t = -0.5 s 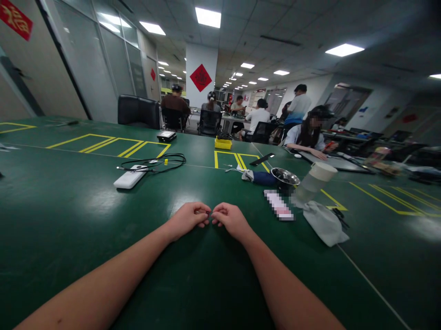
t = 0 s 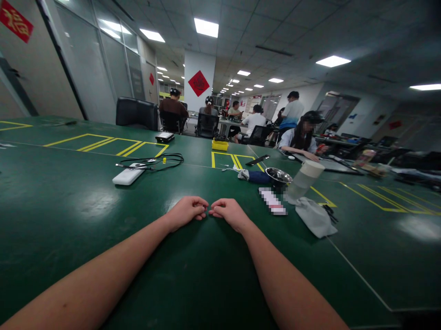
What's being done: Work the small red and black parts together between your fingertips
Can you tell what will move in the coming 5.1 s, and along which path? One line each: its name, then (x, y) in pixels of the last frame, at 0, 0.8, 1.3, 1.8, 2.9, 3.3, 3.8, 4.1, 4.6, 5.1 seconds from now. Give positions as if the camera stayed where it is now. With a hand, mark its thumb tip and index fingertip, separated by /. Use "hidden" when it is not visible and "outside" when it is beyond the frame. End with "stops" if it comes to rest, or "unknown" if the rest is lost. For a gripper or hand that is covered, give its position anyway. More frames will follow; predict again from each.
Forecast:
left hand: (207, 210)/(209, 208) (206, 212)/(209, 208) (202, 206)/(204, 202) (199, 206)/(201, 199) (198, 210)/(204, 204) (199, 211)/(205, 205) (199, 212)/(204, 208) stops
right hand: (213, 210)/(211, 208) (213, 212)/(211, 208) (209, 212)/(210, 208) (209, 212)/(209, 209) (214, 200)/(208, 207) (215, 200)/(208, 208) (208, 210)/(206, 209) stops

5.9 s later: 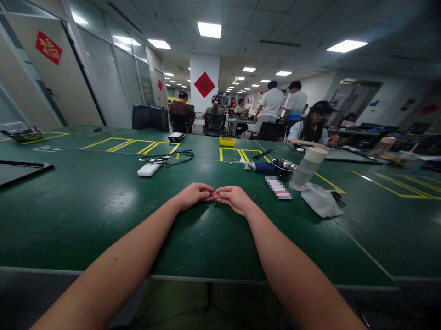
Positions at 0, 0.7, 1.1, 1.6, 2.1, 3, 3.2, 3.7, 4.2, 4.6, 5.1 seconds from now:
left hand: (212, 197)/(216, 193) (209, 192)/(214, 190) (211, 196)/(213, 191) (211, 195)/(214, 191) (212, 197)/(215, 191) (210, 187)/(213, 189) (210, 186)/(213, 189) (211, 196)/(213, 191) stops
right hand: (220, 195)/(218, 192) (220, 190)/(218, 192) (219, 194)/(217, 192) (219, 189)/(218, 192) (220, 192)/(217, 192) (228, 181)/(219, 191) (224, 185)/(219, 191) (217, 194)/(218, 193) stops

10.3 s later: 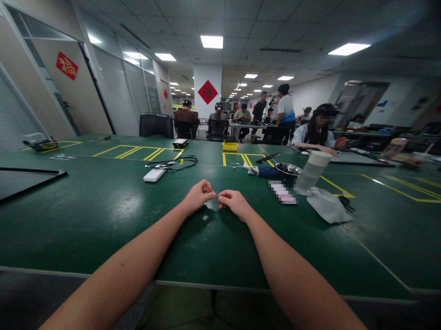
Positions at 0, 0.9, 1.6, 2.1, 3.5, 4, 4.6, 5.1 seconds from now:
small orange-red cap: hidden hidden hidden hidden (219, 206) hidden hidden (223, 199)
left hand: (217, 195)/(211, 192) (192, 186)/(189, 189) (131, 200)/(129, 201) (66, 205)/(53, 216) (211, 203)/(215, 194) (213, 204)/(220, 198) (219, 203)/(221, 197) (216, 201)/(220, 196)

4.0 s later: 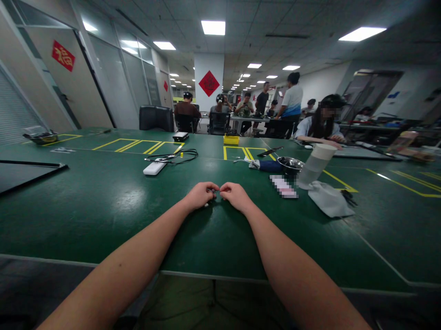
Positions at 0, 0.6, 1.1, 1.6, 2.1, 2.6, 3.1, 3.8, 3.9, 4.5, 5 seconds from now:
left hand: (213, 197)/(220, 191) (219, 196)/(221, 190) (216, 194)/(220, 189) (216, 194)/(219, 189) (216, 194)/(220, 189) (216, 193)/(220, 190) (216, 193)/(219, 189) (217, 194)/(220, 189) (217, 194)/(220, 189) (223, 190)/(226, 189) (221, 186)/(225, 186)
right hand: (221, 194)/(220, 193) (222, 193)/(224, 190) (224, 191)/(222, 190) (224, 193)/(223, 191) (223, 192)/(222, 190) (223, 191)/(222, 190) (224, 191)/(222, 190) (224, 191)/(223, 190) (224, 191)/(223, 190) (230, 187)/(228, 187) (229, 186)/(228, 186)

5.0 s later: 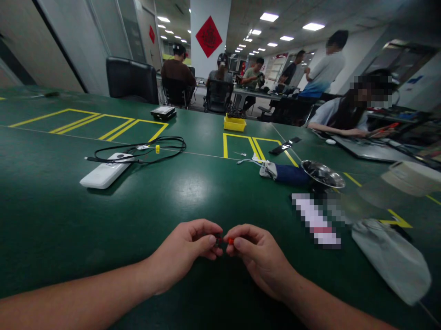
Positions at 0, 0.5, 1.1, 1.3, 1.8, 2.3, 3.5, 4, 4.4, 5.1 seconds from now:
right hand: (235, 242)/(231, 238) (242, 239)/(238, 234) stops

